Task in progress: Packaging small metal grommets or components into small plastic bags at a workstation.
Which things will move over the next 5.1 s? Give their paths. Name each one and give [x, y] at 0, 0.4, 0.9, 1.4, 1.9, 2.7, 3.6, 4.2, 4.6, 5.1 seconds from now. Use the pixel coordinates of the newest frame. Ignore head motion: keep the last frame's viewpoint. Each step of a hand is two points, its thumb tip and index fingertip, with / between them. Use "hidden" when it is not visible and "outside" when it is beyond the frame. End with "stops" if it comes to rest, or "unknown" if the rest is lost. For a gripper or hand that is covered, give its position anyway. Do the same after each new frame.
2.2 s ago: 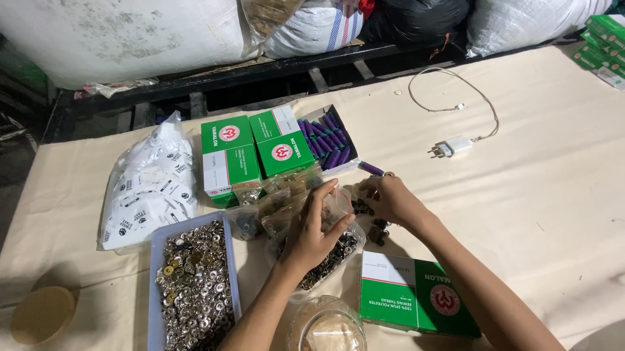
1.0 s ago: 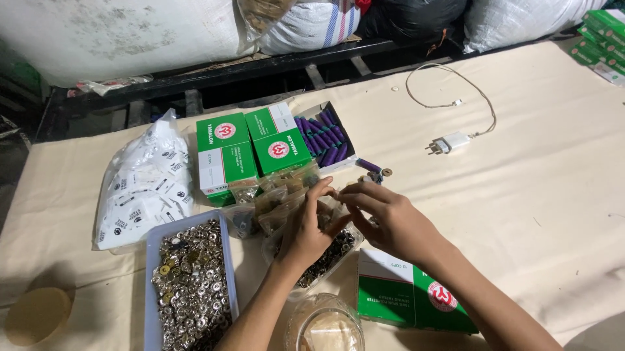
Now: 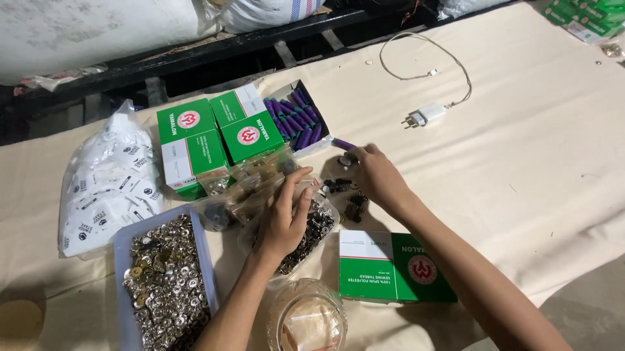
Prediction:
small clear plastic bag: [306, 187] [305, 187] [305, 190] [307, 189] [308, 189] [312, 195] [308, 196] [304, 193] [295, 191] [263, 184]
small dark metal fastener: hidden hidden hidden hidden hidden hidden [318, 187] [310, 181] [298, 175] hidden
left hand: [307, 188]/[312, 168] [308, 188]/[313, 167] [310, 190]/[315, 169] [310, 190]/[317, 170] [313, 191]/[317, 168] [328, 203]/[317, 171] [330, 204]/[307, 165] [327, 201]/[302, 166] [323, 197]/[296, 164] [268, 173]/[261, 166]
right hand: [358, 169]/[352, 153] [351, 170]/[345, 159] [354, 169]/[350, 159] [344, 177]/[336, 167] [343, 176]/[339, 164] [331, 184]/[331, 176] [327, 190]/[323, 189] [314, 190]/[309, 175] [302, 185]/[302, 170] [361, 208]/[357, 194]

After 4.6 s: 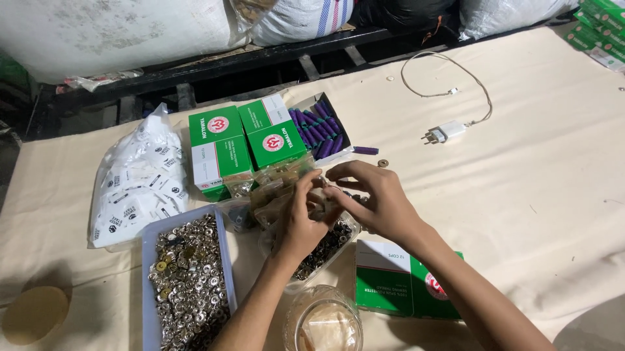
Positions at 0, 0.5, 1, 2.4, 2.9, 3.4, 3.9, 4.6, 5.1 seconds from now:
small clear plastic bag: [317, 198] [287, 189] [300, 190] [322, 194] [333, 200] [341, 206] [335, 200] [293, 183] [305, 185]
left hand: [345, 206]/[321, 172] [294, 179]/[287, 171] [311, 196]/[295, 174] [321, 191]/[331, 180] [339, 204]/[339, 187] [357, 216]/[349, 175] [347, 202]/[345, 179] [295, 181]/[300, 169] [306, 185]/[310, 168]
right hand: [328, 191]/[328, 177] [380, 219]/[375, 205] [380, 205]/[377, 200] [374, 213]/[370, 205] [377, 215]/[368, 205] [370, 208]/[369, 198] [376, 193]/[372, 177] [385, 206]/[373, 190] [367, 218]/[359, 209]

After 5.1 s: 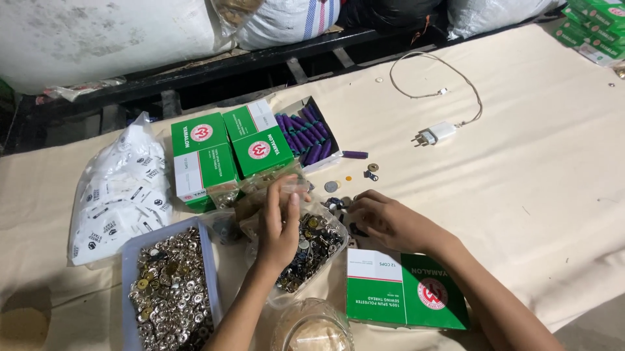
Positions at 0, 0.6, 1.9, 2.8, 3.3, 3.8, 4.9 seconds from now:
small clear plastic bag: [290, 195] [291, 197] [302, 205] [304, 206] [328, 229] [322, 226] [320, 219]
small dark metal fastener: hidden hidden hidden hidden [351, 224] [351, 218] [360, 211]
left hand: [291, 195]/[295, 177] [300, 193]/[297, 173] [317, 205]/[314, 181] [319, 206]/[313, 181] [345, 229]/[349, 213] [337, 222]/[342, 211] [337, 218]/[338, 203]
right hand: [356, 226]/[348, 217] [336, 208]/[330, 197] [350, 202]/[343, 196] [338, 205]/[330, 199] [354, 226]/[339, 228] [364, 222]/[348, 219] [364, 211]/[360, 205]

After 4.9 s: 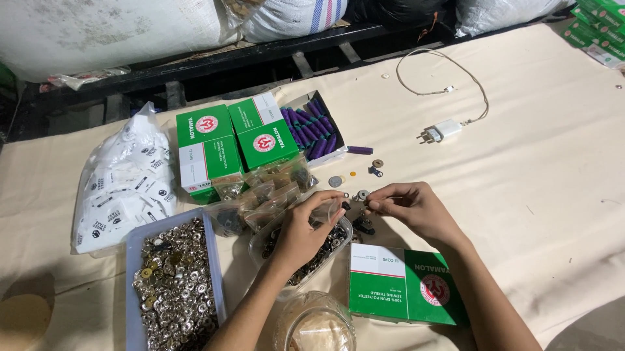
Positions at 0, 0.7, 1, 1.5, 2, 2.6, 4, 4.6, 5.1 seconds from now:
small clear plastic bag: [325, 213] [331, 220] [315, 204] [299, 194] [305, 197] [310, 199] [312, 200] [270, 188] [278, 191]
small dark metal fastener: [364, 206] [344, 218] hidden hidden hidden hidden hidden hidden hidden
left hand: [342, 212]/[343, 197] [345, 228]/[344, 203] [336, 207]/[325, 187] [313, 192]/[306, 176] [325, 196]/[313, 182] [330, 199]/[317, 186] [332, 202]/[320, 187] [281, 181]/[284, 175] [290, 190]/[283, 170]
right hand: [369, 206]/[365, 200] [351, 225]/[347, 218] [355, 203]/[351, 199] [361, 241]/[343, 216] [360, 222]/[353, 215] [355, 230]/[340, 218] [368, 205]/[361, 198] [351, 215]/[331, 202] [347, 198]/[343, 195]

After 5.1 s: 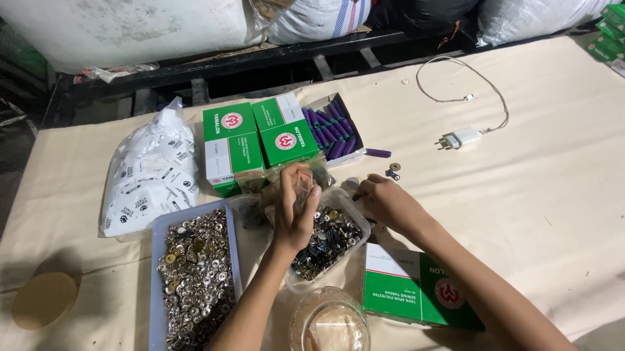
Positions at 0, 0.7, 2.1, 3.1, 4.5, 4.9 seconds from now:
small clear plastic bag: [301, 187] [300, 196] [278, 190] [274, 178] [274, 199] [285, 198]
left hand: [313, 186]/[306, 168] [281, 174]/[310, 163] [262, 180]/[268, 165] [265, 156]/[269, 142] [287, 198]/[284, 187] [301, 202]/[286, 178]
right hand: [365, 199]/[360, 196] [369, 231]/[360, 221] [320, 225]/[321, 216] [314, 209]/[310, 201] [318, 229]/[313, 219] [318, 231]/[318, 222]

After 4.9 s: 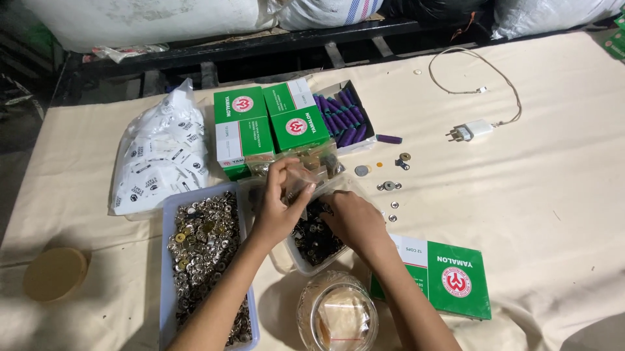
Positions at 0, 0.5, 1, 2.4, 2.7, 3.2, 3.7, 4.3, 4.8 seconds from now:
small dark metal fastener: hidden hidden hidden hidden [307, 211] [314, 202] [326, 178] [329, 179] hidden
left hand: [313, 187]/[299, 162] [309, 186]/[300, 186] [292, 182]/[311, 173] [289, 175]/[304, 170] [292, 176]/[304, 170] [295, 177]/[309, 170] [320, 190]/[316, 170] [322, 192]/[316, 171] [322, 193]/[318, 176]
right hand: [328, 217]/[328, 208] [326, 219]/[324, 211] [333, 179]/[332, 179] [306, 225]/[302, 216] [305, 218]/[305, 210] [313, 210]/[306, 203] [331, 186]/[327, 173] [334, 186]/[332, 173] [324, 190]/[332, 170]

